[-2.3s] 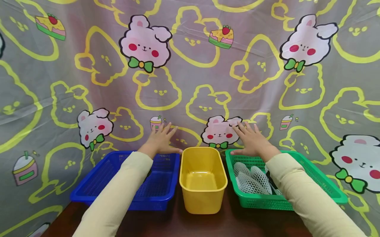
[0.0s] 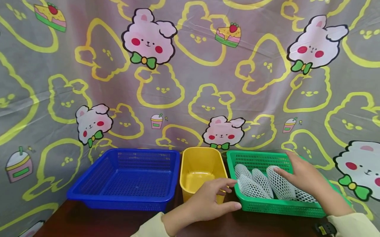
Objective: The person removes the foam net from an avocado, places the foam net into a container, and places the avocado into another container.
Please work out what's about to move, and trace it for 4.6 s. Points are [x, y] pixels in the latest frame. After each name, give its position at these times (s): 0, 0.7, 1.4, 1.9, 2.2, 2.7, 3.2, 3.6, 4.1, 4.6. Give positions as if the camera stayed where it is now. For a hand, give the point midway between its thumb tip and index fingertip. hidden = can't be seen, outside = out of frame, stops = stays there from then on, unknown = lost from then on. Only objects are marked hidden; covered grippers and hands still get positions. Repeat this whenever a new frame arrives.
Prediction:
white foam net: [281, 183] [281, 183] [281, 183] [277, 180] [276, 179] [275, 177] [277, 171] [277, 166] [268, 168] [254, 179]
dark green avocado: [281, 184] [281, 184] [281, 184] [277, 180] [276, 180] [277, 177] [279, 171] [278, 167] [270, 169] [256, 181]
left hand: [239, 194] [243, 210] [243, 201] [243, 201] [243, 200] [243, 200] [243, 201] [244, 204] [239, 214] [228, 223]
right hand: [280, 160] [281, 167] [281, 175] [278, 180] [277, 180] [279, 180] [281, 175] [279, 169] [268, 171] [250, 180]

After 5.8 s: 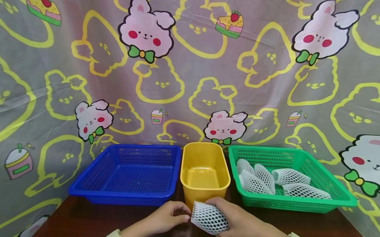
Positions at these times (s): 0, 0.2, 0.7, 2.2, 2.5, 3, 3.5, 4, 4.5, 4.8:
white foam net: [209, 218] [206, 222] [202, 225] [205, 225] [206, 225] [207, 224] [207, 224] [207, 224] [209, 224] [211, 224]
dark green avocado: [212, 219] [209, 223] [205, 226] [205, 226] [205, 225] [204, 224] [203, 225] [200, 224] [198, 223] [196, 223]
left hand: [190, 218] [187, 222] [187, 224] [191, 226] [193, 225] [197, 226] [196, 227] [196, 225] stops
right hand: [209, 220] [205, 225] [201, 227] [210, 225] [210, 227] [210, 227] [211, 227] [212, 227] [216, 227] [218, 227]

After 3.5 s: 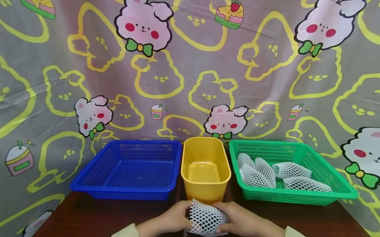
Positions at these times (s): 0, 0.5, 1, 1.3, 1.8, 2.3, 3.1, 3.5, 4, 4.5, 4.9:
white foam net: [207, 219] [208, 218] [210, 218] [212, 218] [219, 215] [228, 210] [220, 175] [213, 157] [207, 154] stops
dark green avocado: [204, 219] [201, 219] [199, 218] [196, 217] [192, 216] [190, 215] [187, 214] stops
left hand: [196, 221] [196, 219] [195, 219] [194, 218] [190, 216] [187, 215] [184, 215] stops
right hand: [211, 222] [212, 221] [216, 222] [219, 221] [226, 217] [235, 212] [230, 178] [223, 162] [216, 157] [214, 159] [212, 158]

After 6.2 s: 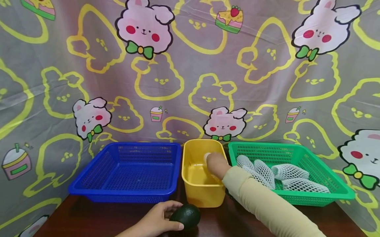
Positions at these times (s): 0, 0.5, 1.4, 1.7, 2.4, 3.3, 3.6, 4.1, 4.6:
white foam net: [206, 158] [207, 166] [207, 174] stops
dark green avocado: [185, 217] [185, 216] [185, 217] [185, 216] [181, 214] [159, 188] [152, 179] [144, 172] [135, 169]
right hand: [211, 166] [211, 171] [208, 174] [208, 172] [206, 167] [190, 176] [182, 184] [171, 196] [170, 205]

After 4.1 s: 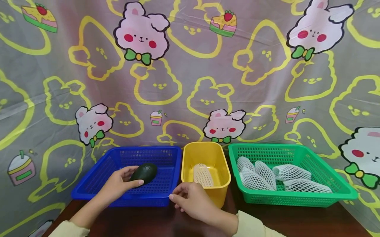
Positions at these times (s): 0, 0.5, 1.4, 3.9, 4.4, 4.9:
dark green avocado: [144, 174] [135, 172] [123, 177] [112, 185] [110, 186] [107, 187]
left hand: [141, 174] [133, 173] [121, 177] [109, 187] unknown
right hand: [170, 198] [169, 207] [169, 197] [168, 196] [168, 197] [170, 200]

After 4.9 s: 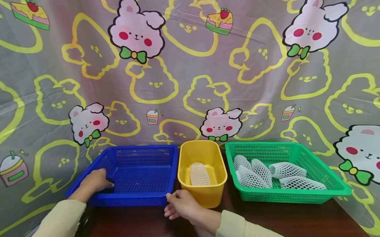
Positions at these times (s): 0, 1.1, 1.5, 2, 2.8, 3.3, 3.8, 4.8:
left hand: [107, 181] [138, 176] [152, 177] [178, 185] [217, 212] [236, 208] [242, 198] [243, 191]
right hand: [166, 199] [181, 197] [194, 185] [211, 173] [238, 164] [248, 168] [249, 178] [249, 180]

